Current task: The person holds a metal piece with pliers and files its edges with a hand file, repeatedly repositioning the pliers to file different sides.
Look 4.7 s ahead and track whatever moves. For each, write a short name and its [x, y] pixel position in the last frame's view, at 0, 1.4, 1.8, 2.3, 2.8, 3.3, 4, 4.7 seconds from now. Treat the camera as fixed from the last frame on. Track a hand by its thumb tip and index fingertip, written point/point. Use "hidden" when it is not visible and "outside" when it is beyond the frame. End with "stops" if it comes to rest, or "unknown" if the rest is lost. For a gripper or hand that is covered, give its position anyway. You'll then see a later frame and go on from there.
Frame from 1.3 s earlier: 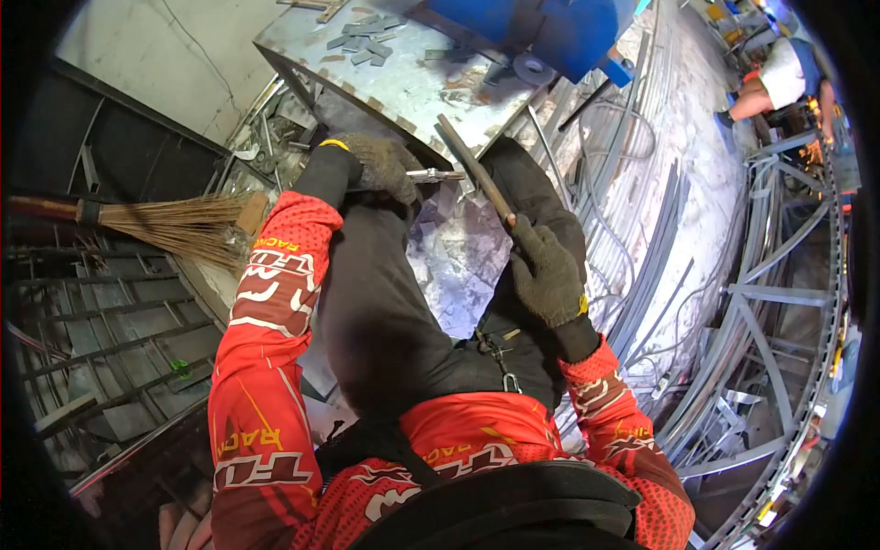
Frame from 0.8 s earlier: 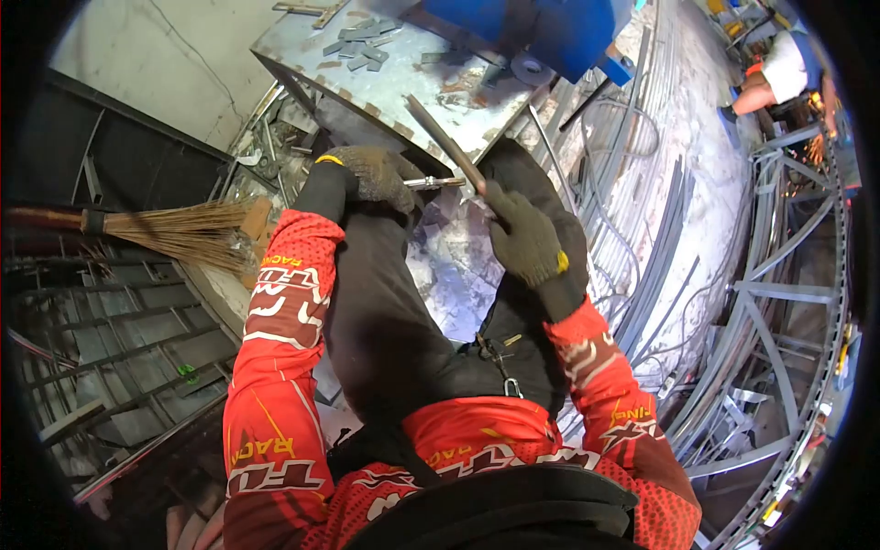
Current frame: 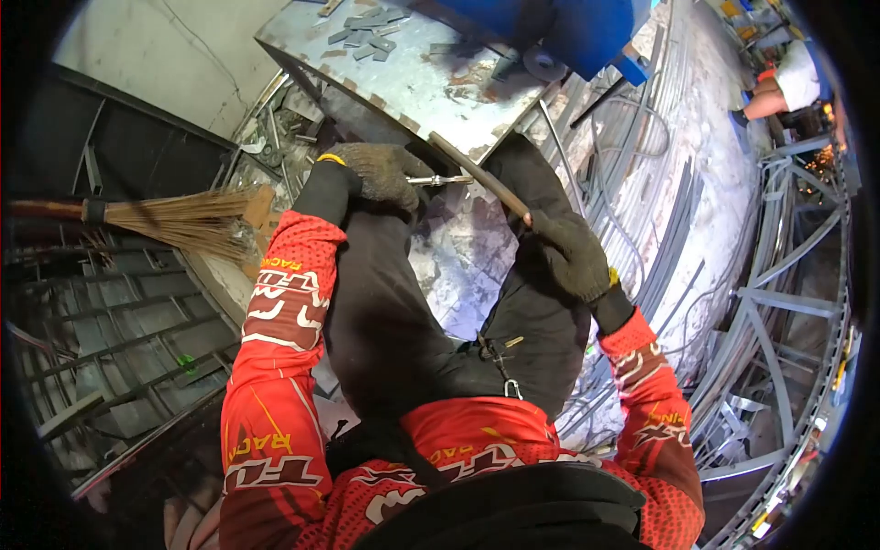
flat hand file: [492, 186] [447, 152] [496, 191] [496, 190] [482, 167] [466, 163] [508, 212] [473, 161]
right hand: [543, 243]/[528, 213] [505, 208]/[491, 181] [531, 254]/[525, 224] [522, 255]/[529, 222] [511, 235]/[512, 205] [506, 224]/[501, 194] [534, 265]/[534, 234] [501, 221]/[502, 194]

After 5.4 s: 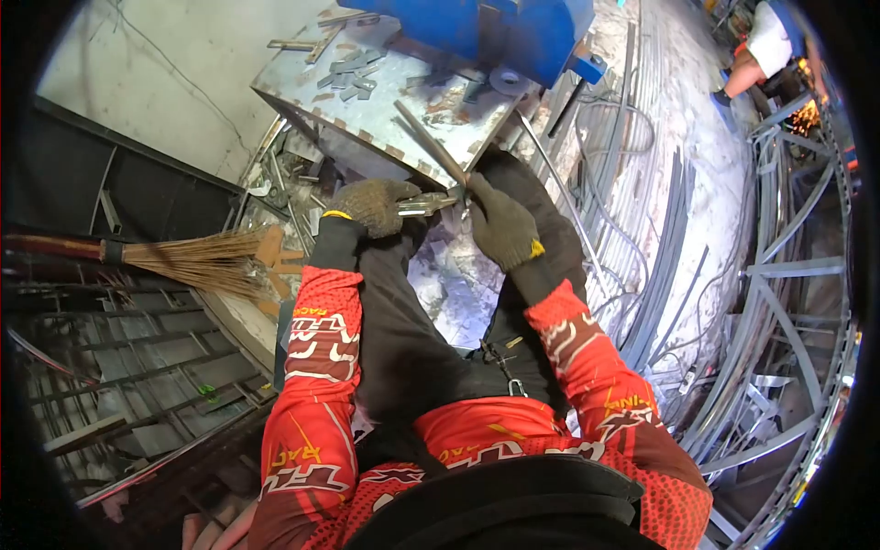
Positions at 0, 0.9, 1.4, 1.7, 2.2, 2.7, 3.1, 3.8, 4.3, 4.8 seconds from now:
flat hand file: [443, 157] [460, 208] [469, 212] [447, 142] [502, 179] [502, 184] [502, 185] [501, 188] [493, 196] [441, 162]
locking pliers: [413, 206] [408, 208] [408, 207] [410, 205] [390, 178] [403, 188] [405, 183] [402, 186] [408, 194] [408, 197]
small flat metal plate: [458, 198] [449, 204] [452, 202] [457, 195] [437, 152] [443, 171] [439, 174] [448, 177] [453, 187] [455, 193]
left hand: [402, 218]/[417, 197] [396, 218]/[408, 196] [396, 219]/[410, 198] [396, 219]/[413, 196] [378, 209]/[385, 164] [394, 217]/[399, 171] [392, 204]/[395, 175] [388, 198]/[391, 185] [388, 205]/[386, 195] [398, 213]/[390, 201]
right hand: [475, 207]/[477, 186] [488, 255]/[489, 226] [498, 261]/[498, 231] [474, 198]/[475, 171] [519, 240]/[524, 215] [517, 238]/[523, 217] [516, 239]/[522, 217] [516, 239]/[520, 219] [514, 250]/[519, 229] [475, 217]/[473, 190]

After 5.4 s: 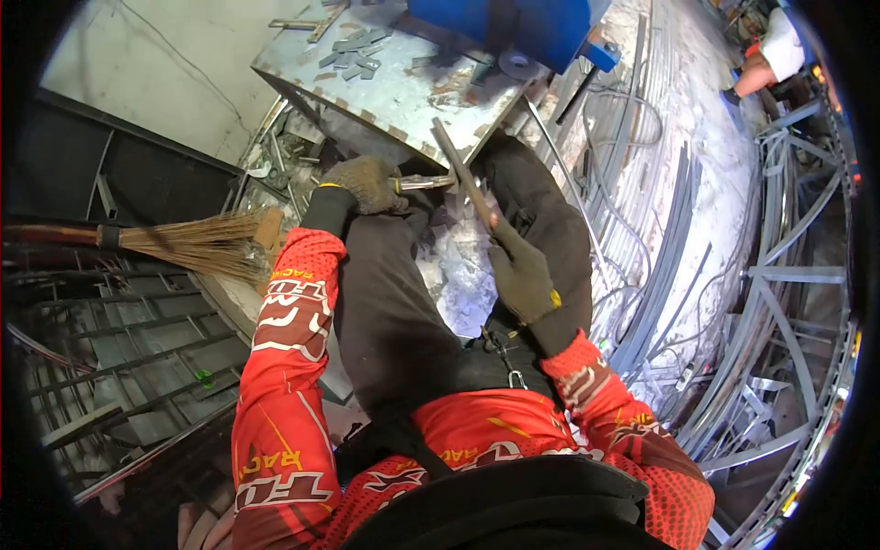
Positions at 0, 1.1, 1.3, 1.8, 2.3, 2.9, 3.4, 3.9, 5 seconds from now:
flat hand file: [472, 188] [476, 195] [446, 135] [458, 152] [476, 201] [484, 218] [481, 206] [474, 154] [492, 153]
locking pliers: [408, 183] [408, 183] [407, 181] [407, 181] [409, 181] [408, 181] [406, 182] [407, 181] [399, 168]
small flat metal plate: [454, 179] [453, 180] [452, 178] [453, 179] [454, 180] [451, 179] [451, 178] [452, 174] [444, 150]
right hand: [495, 246]/[497, 213] [498, 254]/[499, 221] [473, 195]/[470, 169] [482, 213]/[480, 184] [499, 255]/[499, 226] [505, 276]/[506, 241] [504, 259]/[506, 227] [496, 220]/[498, 186] [501, 214]/[508, 181]

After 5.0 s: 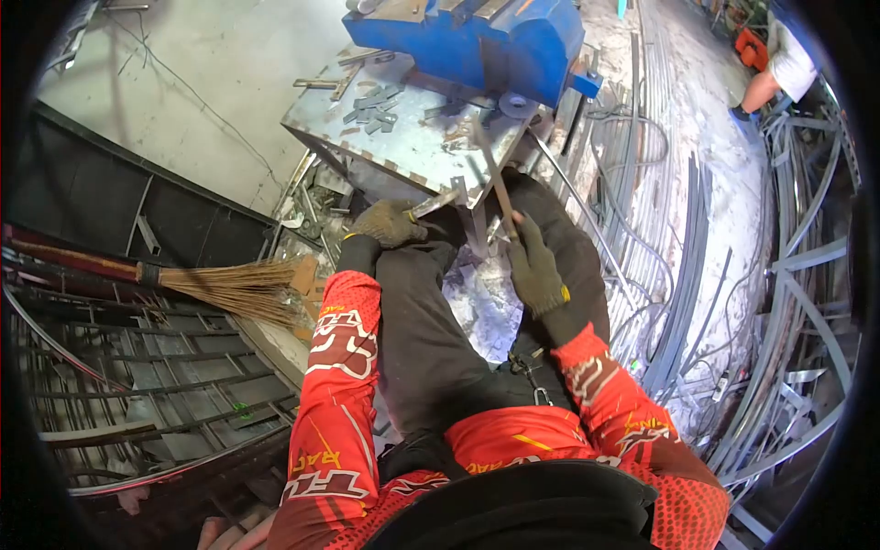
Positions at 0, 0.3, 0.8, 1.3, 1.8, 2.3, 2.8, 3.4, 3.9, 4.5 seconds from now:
flat hand file: [499, 187] [487, 199] [479, 202] [475, 201] [472, 186] [448, 173] [489, 191] [476, 188] [529, 195] [514, 214]
locking pliers: [421, 209] [425, 210] [424, 207] [424, 207] [425, 207] [425, 206] [426, 205] [427, 205] [415, 187] [476, 242]
small flat metal plate: [459, 190] [464, 194] [459, 187] [459, 188] [461, 188] [463, 189] [463, 186] [462, 187] [422, 135] [449, 202]
left hand: [423, 235]/[416, 217] [423, 233]/[417, 215] [421, 226]/[414, 213] [419, 222]/[418, 211] [416, 221]/[412, 212] [417, 218]/[413, 210] [413, 219]/[412, 210] [412, 220]/[409, 209] [440, 211]/[435, 211] [503, 252]/[489, 248]
right hand: [513, 241]/[516, 211] [509, 254]/[505, 229] [494, 236]/[488, 219] [489, 238]/[480, 223] [513, 238]/[503, 205] [491, 205]/[472, 181] [515, 223]/[508, 205] [508, 212]/[496, 199] [529, 271]/[531, 237] [522, 273]/[523, 240]

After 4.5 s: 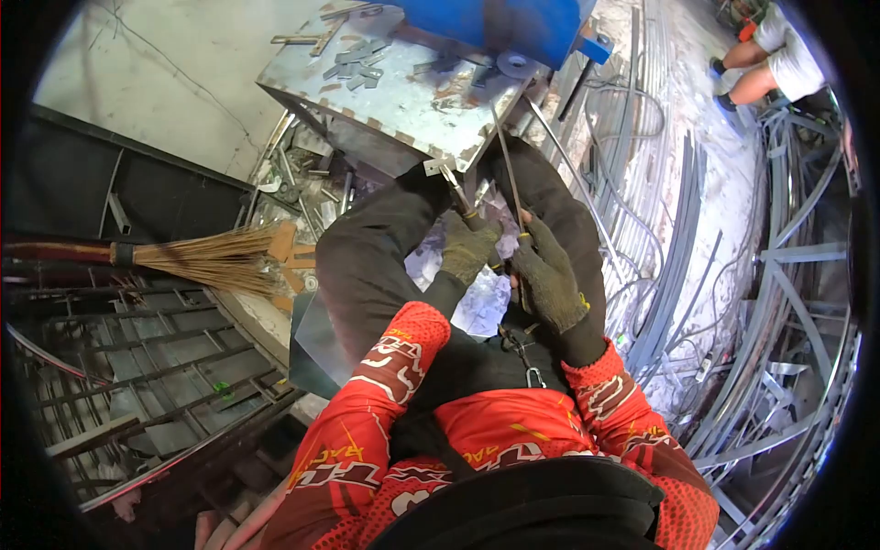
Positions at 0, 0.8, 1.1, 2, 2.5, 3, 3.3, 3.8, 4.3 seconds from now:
flat hand file: [513, 181] [483, 158] [479, 180] [471, 169] [464, 163] [456, 152] [472, 174] [476, 186] [480, 188]
locking pliers: [466, 209] [483, 226] [483, 225] [474, 223] stops
small flat metal plate: [439, 165] [456, 176] [453, 176] stops
left hand: [496, 221]/[480, 215] [515, 239]/[500, 222] [517, 236]/[502, 228] [503, 240]/[489, 227] stops
right hand: [520, 247]/[521, 210] [516, 225]/[515, 185] [518, 240]/[512, 202] [510, 229]/[502, 195] [507, 225]/[498, 194] [495, 209]/[487, 177] [507, 233]/[500, 198] [511, 248]/[506, 212] [511, 250]/[509, 214]

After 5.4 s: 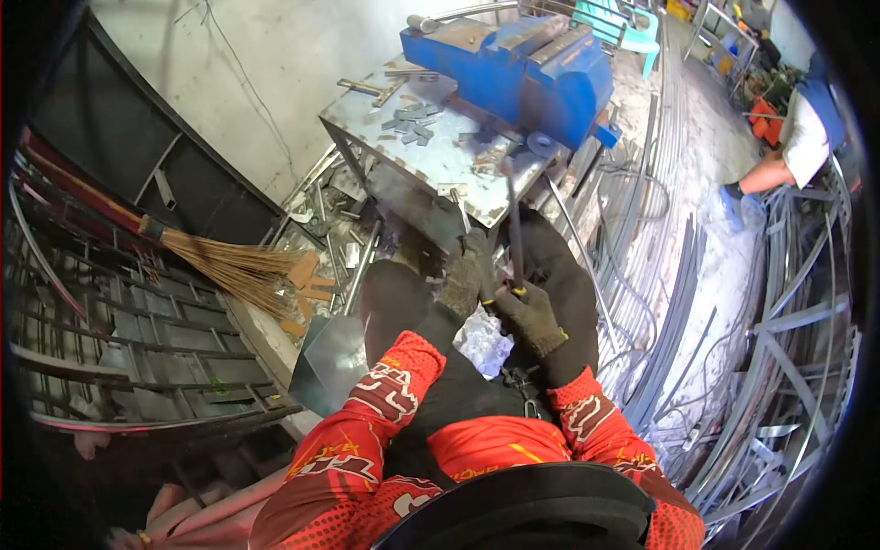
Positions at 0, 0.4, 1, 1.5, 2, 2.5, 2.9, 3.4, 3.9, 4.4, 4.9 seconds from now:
flat hand file: [516, 236] [444, 130] [460, 132] [487, 149] [483, 147] [444, 118] [436, 122] [435, 121] [429, 116] [432, 82] [480, 147]
locking pliers: [469, 236] [430, 139] [442, 147] [463, 167] [459, 168] [432, 144] [430, 145] [430, 141] [420, 145] [414, 123] [456, 182]
small flat metal plate: [452, 190] [408, 110] hidden hidden hidden [404, 128] [407, 124] hidden hidden hidden hidden
left hand: [472, 240]/[478, 239] [423, 148]/[447, 152] [407, 222]/[405, 219] [393, 289]/[384, 290] [384, 225]/[388, 221] [458, 189]/[458, 182] [452, 187]/[451, 184] [447, 189]/[448, 179] [443, 188]/[445, 172] [437, 189]/[436, 175] [464, 217]/[462, 198]
right hand: [498, 288]/[501, 294] [443, 175]/[450, 192] [458, 164]/[458, 173] [479, 188]/[479, 200] [475, 200]/[480, 209] [438, 178]/[447, 178] [436, 160]/[441, 175] [435, 163]/[445, 178] [428, 177]/[429, 173] [412, 127]/[421, 144] [471, 201]/[478, 216]

